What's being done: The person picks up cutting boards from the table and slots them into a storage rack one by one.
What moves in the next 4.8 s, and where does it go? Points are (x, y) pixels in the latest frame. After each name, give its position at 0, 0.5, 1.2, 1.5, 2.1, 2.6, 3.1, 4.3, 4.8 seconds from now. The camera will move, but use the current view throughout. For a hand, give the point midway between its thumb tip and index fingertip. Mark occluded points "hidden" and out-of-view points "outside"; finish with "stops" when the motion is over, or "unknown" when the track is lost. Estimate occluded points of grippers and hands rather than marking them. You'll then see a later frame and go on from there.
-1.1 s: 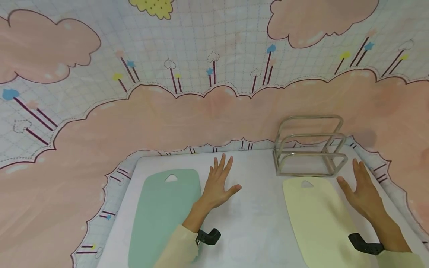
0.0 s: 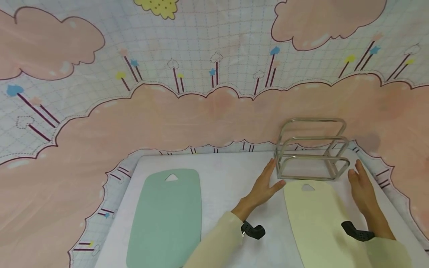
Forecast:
metal wire rack: (311, 150) (312, 151) (311, 151) (305, 151) (297, 151) (291, 151) (282, 151) (266, 154) (261, 156)
left hand: (275, 169) (285, 164) (286, 163) (281, 164) (272, 166) (267, 166) (258, 167) (241, 173) (238, 176)
right hand: (351, 165) (346, 163) (343, 163) (337, 162) (327, 164) (320, 164) (311, 165) (293, 166) (290, 167)

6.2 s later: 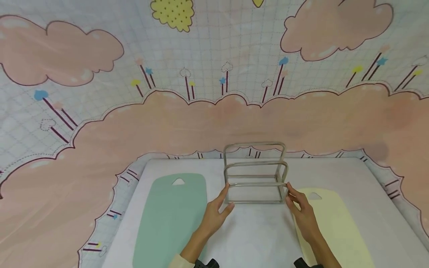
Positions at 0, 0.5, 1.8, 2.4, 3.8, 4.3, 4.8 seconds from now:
metal wire rack: (255, 173) (255, 175) (246, 181) stops
left hand: (226, 193) (226, 193) (215, 202) (207, 202) (140, 208) (142, 205) (143, 202)
right hand: (282, 190) (281, 192) (272, 199) (274, 200) (203, 219) (203, 216) (202, 211)

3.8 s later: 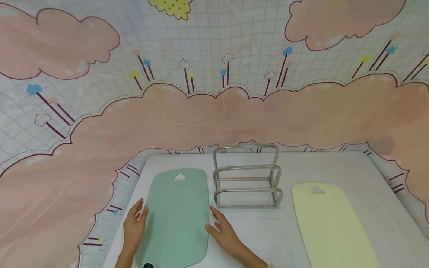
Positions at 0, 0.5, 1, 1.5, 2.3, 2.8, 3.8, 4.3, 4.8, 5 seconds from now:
green cutting board: (174, 216) (174, 216) (176, 214) (178, 214) (166, 202) (163, 195) (158, 183) (156, 168) (166, 156) (172, 155)
left hand: (141, 203) (142, 200) (144, 197) (142, 197) (125, 191) (118, 185) (115, 178) (112, 169) (124, 162) (132, 161)
right hand: (203, 214) (203, 211) (203, 207) (204, 204) (196, 189) (192, 181) (186, 172) (190, 161) (203, 151) (210, 149)

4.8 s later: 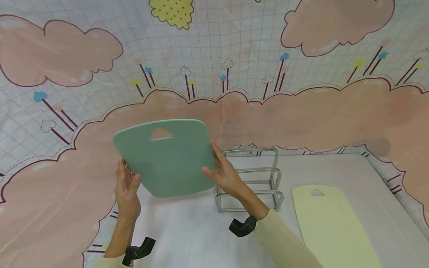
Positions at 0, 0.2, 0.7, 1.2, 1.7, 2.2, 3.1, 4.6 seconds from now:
green cutting board: (169, 158) (174, 157) (186, 156) (192, 156) (200, 155) (208, 153) (226, 152) (249, 154)
left hand: (127, 165) (135, 164) (147, 164) (153, 165) (161, 165) (169, 164) (186, 161) (207, 157)
right hand: (204, 153) (211, 152) (223, 151) (228, 151) (236, 150) (244, 148) (263, 147) (285, 151)

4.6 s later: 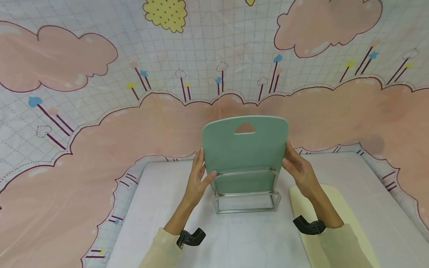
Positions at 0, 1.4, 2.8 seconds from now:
left hand: (203, 159) (202, 151) (294, 215)
right hand: (281, 151) (276, 147) (341, 211)

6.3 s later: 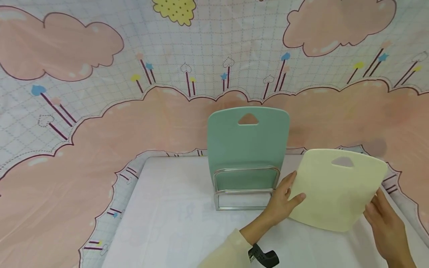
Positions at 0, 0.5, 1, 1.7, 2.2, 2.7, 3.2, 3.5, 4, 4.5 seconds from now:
pale yellow cutting board: (337, 189) (326, 179) (315, 176) (298, 173) (287, 172) (277, 172) (262, 173) (256, 176) (252, 181) (253, 181)
left hand: (295, 182) (284, 174) (273, 174) (257, 175) (246, 175) (236, 175) (224, 178) (218, 182) (215, 187) (215, 188)
right hand: (366, 194) (358, 188) (345, 183) (329, 180) (317, 179) (305, 178) (291, 178) (284, 180) (278, 184) (277, 183)

